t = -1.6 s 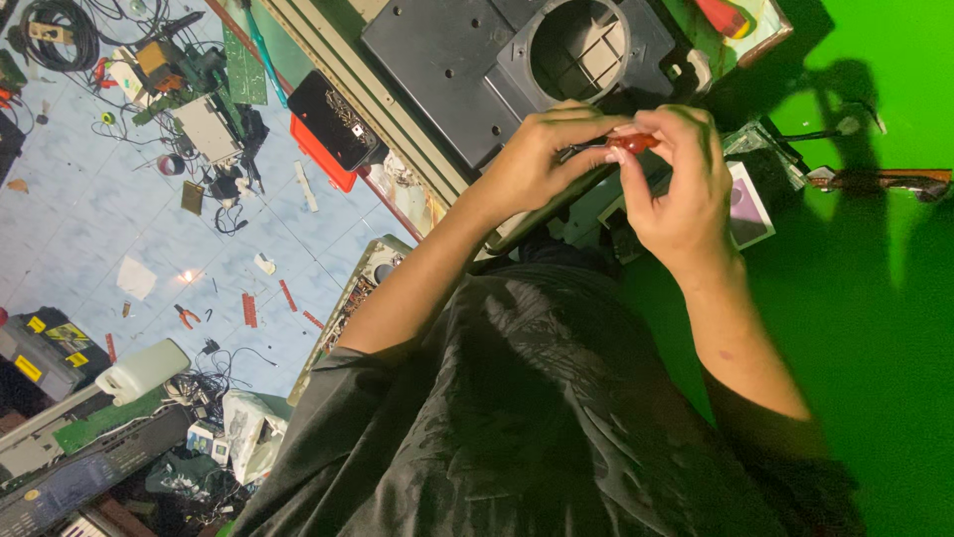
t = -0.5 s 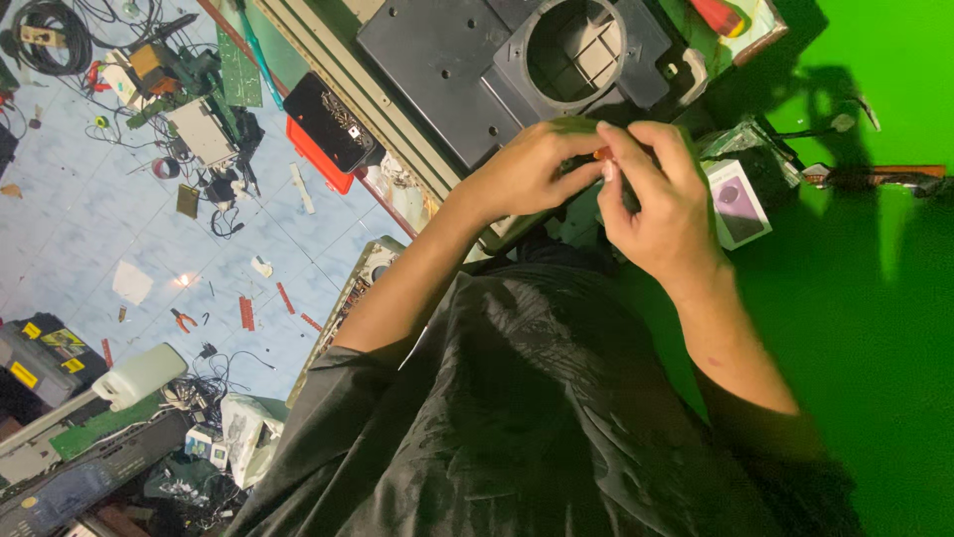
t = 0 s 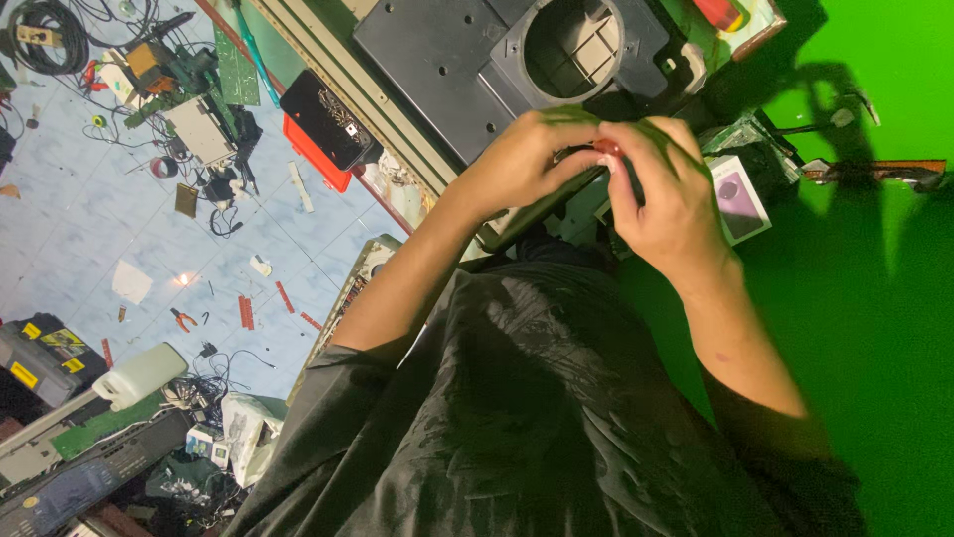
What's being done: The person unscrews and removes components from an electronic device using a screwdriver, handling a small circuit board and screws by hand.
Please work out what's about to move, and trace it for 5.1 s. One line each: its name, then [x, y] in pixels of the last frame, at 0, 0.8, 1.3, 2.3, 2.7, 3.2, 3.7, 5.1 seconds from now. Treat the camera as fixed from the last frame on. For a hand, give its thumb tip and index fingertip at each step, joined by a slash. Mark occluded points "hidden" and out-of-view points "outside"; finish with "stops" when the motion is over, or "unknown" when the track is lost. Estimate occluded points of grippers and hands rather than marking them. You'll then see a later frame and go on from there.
orange-handled screwdriver: [602, 145] [621, 150] [609, 139] [629, 146] [636, 144] [625, 166] [628, 180] [643, 192]
left hand: [602, 165]/[607, 146] [613, 167]/[632, 130] [605, 157]/[618, 120] [547, 158]/[562, 123] [534, 145]/[560, 127] [544, 154]/[536, 160] [549, 159]/[546, 161] [566, 155]/[563, 135]
right hand: [607, 159]/[611, 124] [618, 146]/[623, 105] [608, 145]/[616, 118] [632, 141]/[641, 130] [637, 137]/[644, 132] [634, 164]/[636, 158] [635, 176]/[638, 170] [646, 183]/[652, 176]

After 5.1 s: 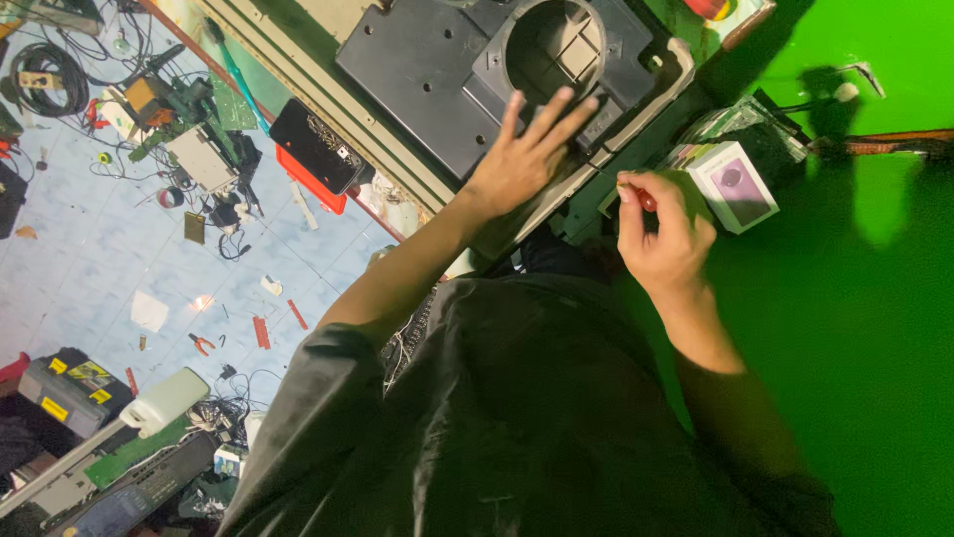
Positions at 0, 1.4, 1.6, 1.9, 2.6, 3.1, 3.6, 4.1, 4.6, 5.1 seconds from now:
orange-handled screwdriver: [626, 191] [648, 171] [628, 184] [624, 187] [614, 191] [621, 184] [621, 185] [606, 171] [582, 166] [576, 154]
left hand: [554, 159]/[551, 140] [514, 152]/[550, 104] [514, 153]/[548, 103] [517, 147]/[546, 100] [512, 152]/[552, 98] [516, 155]/[563, 107] [512, 155]/[554, 106] [533, 177]/[550, 99] [581, 170]/[594, 158] [578, 167]/[593, 155]
right hand: [629, 183]/[634, 175] [682, 164]/[684, 166] [654, 185]/[659, 182] [646, 188]/[651, 188] [623, 187]/[629, 186] [636, 179]/[642, 180] [640, 178]/[646, 179] [616, 181]/[618, 143] [576, 176]/[583, 137] [593, 162]/[577, 127]

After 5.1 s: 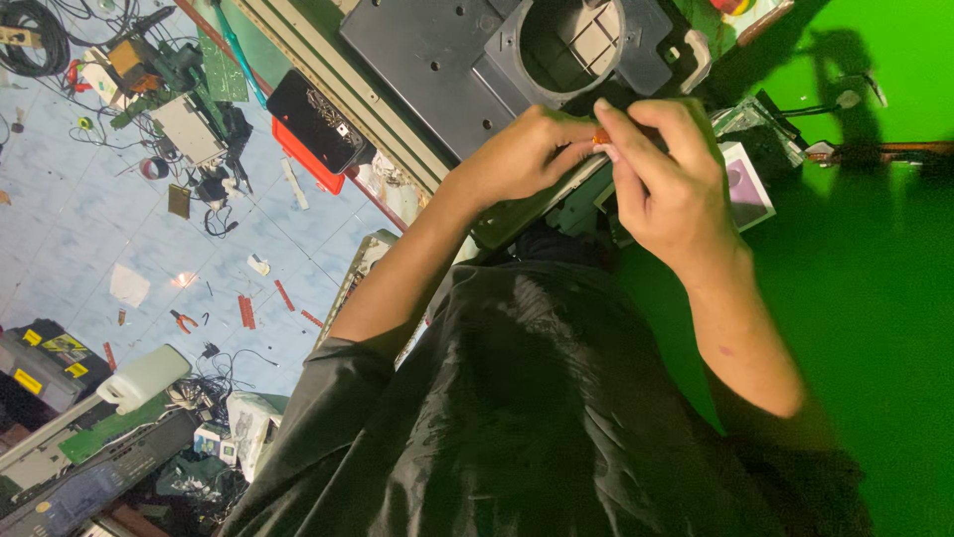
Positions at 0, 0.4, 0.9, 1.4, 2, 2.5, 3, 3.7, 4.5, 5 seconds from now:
orange-handled screwdriver: [599, 137] [604, 128] [605, 132] [617, 140] [638, 117] [626, 122] [643, 112] [511, 15] [516, 56] [520, 47]
left hand: [599, 152]/[615, 139] [609, 149]/[615, 135] [600, 140]/[595, 123] [603, 145]/[608, 136] [586, 144]/[605, 129] [581, 136]/[602, 129] [585, 137]/[600, 134] [484, 96]/[490, 85] [450, 79]/[465, 66] [448, 68]/[459, 63]
right hand: [618, 146]/[607, 107] [618, 137]/[618, 113] [609, 144]/[628, 79] [605, 137]/[625, 86] [651, 93]/[653, 77] [627, 111]/[636, 102] [661, 92]/[665, 88] [549, 137]/[560, 130] [499, 130]/[503, 137] [542, 170]/[535, 148]

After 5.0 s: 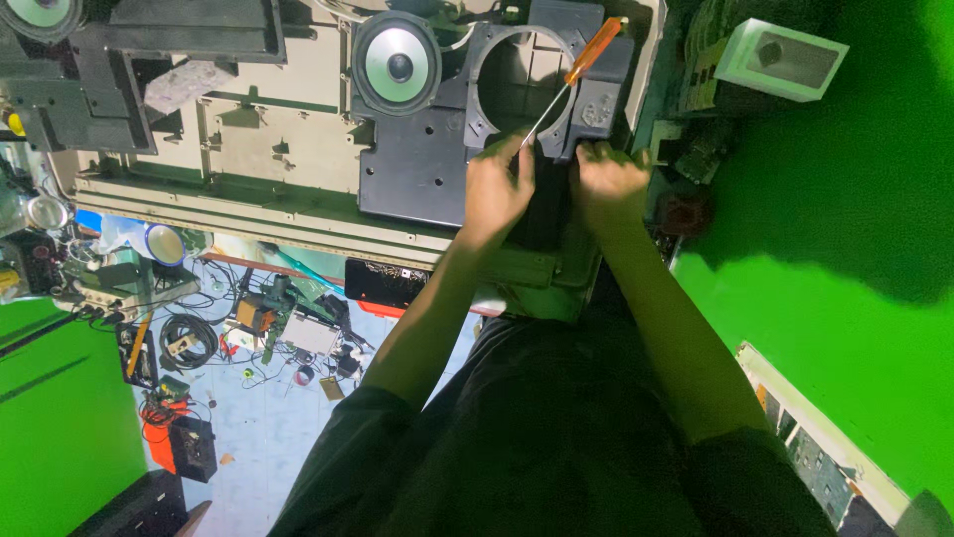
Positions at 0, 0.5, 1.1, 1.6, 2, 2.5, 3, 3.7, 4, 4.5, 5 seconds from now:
orange-handled screwdriver: [571, 81] [571, 84] [571, 90] [565, 97] [564, 118] [572, 117] [580, 105] [569, 115] [545, 135] [467, 245] [330, 376]
left hand: [527, 144]/[532, 133] [524, 146]/[527, 131] [524, 146]/[527, 132] [522, 148]/[525, 136] [525, 174]/[528, 148] [538, 175]/[539, 152] [555, 160]/[552, 150] [550, 165]/[550, 160] [537, 186]/[537, 182] [476, 296]/[489, 294] [339, 428]/[362, 411]
right hand: [646, 148]/[626, 137] [587, 160]/[595, 147] [578, 165]/[583, 145] [613, 178]/[618, 164] [601, 172]/[607, 161] [601, 155]/[608, 134] [598, 149]/[610, 132] [592, 161]/[610, 139] [588, 171]/[596, 156] [531, 274]/[532, 264] [404, 394]/[400, 381]

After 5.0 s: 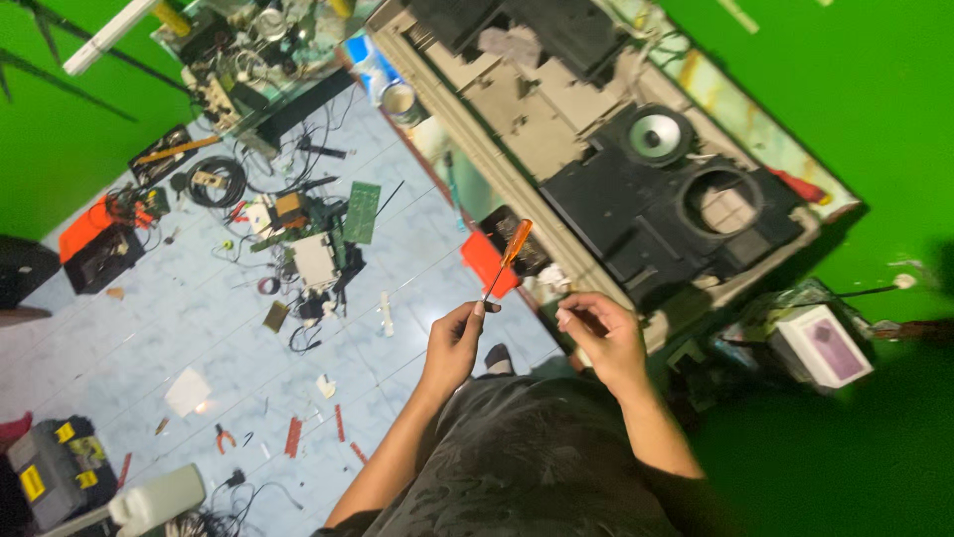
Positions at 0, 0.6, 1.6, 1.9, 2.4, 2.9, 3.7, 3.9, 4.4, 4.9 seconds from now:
orange-handled screwdriver: [504, 264] [423, 209] [536, 274] [668, 261] [795, 243] [774, 252] [729, 205] [722, 171] [701, 132] [705, 126]
left hand: [482, 307]/[497, 311] [411, 253]/[424, 256] [488, 290]/[497, 294] [564, 278]/[567, 277] [629, 289]/[623, 289] [614, 293]/[611, 290] [604, 266]/[601, 260] [608, 245]/[602, 235] [608, 219]/[598, 213] [612, 217]/[602, 214]
right hand: [564, 317]/[564, 306] [466, 214]/[466, 196] [545, 267]/[542, 259] [703, 252]/[708, 238] [820, 243]/[829, 233] [793, 254]/[812, 247] [746, 213]/[754, 199] [739, 178]/[742, 162] [713, 134]/[713, 118] [717, 127]/[715, 111]

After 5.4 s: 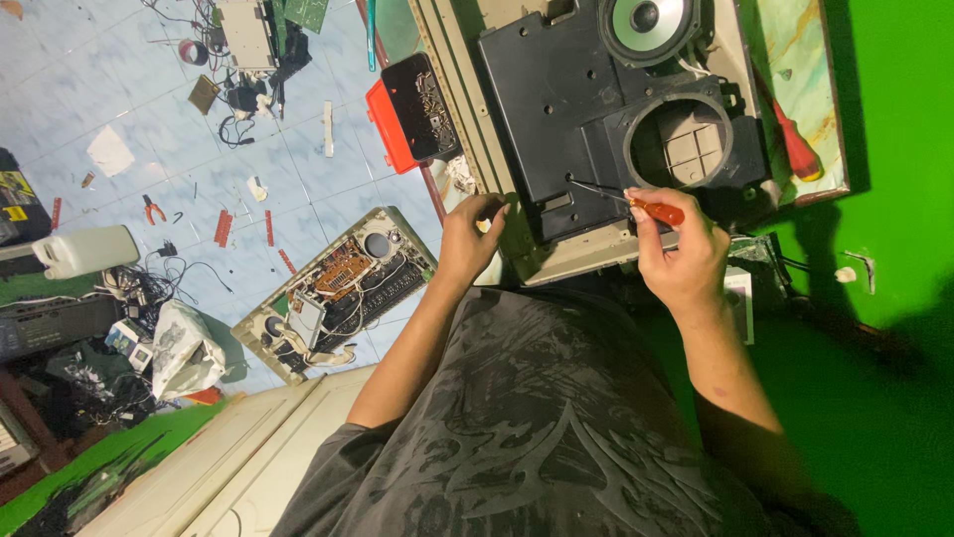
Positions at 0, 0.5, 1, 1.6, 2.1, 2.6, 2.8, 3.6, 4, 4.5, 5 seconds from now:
orange-handled screwdriver: [628, 201] [624, 205] [591, 177] [598, 170] [599, 167] [596, 186] [603, 164] [604, 157] [603, 155] [602, 157] [607, 165]
left hand: [505, 211]/[501, 200] [534, 206]/[530, 187] [584, 191]/[602, 163] [589, 184]/[599, 175] [594, 188]/[601, 181] [588, 193]/[598, 186] [600, 177]/[604, 169] [597, 179]/[604, 164] [591, 171]/[594, 157] [594, 171]/[601, 159] [596, 178]/[599, 162]
right hand: [640, 208]/[648, 194] [633, 214]/[640, 198] [585, 187]/[585, 170] [596, 171]/[611, 152] [598, 173]/[598, 147] [595, 202]/[604, 152] [612, 161]/[613, 137] [618, 149]/[603, 108] [596, 157]/[605, 136] [603, 157]/[612, 101] [602, 165]/[616, 121]

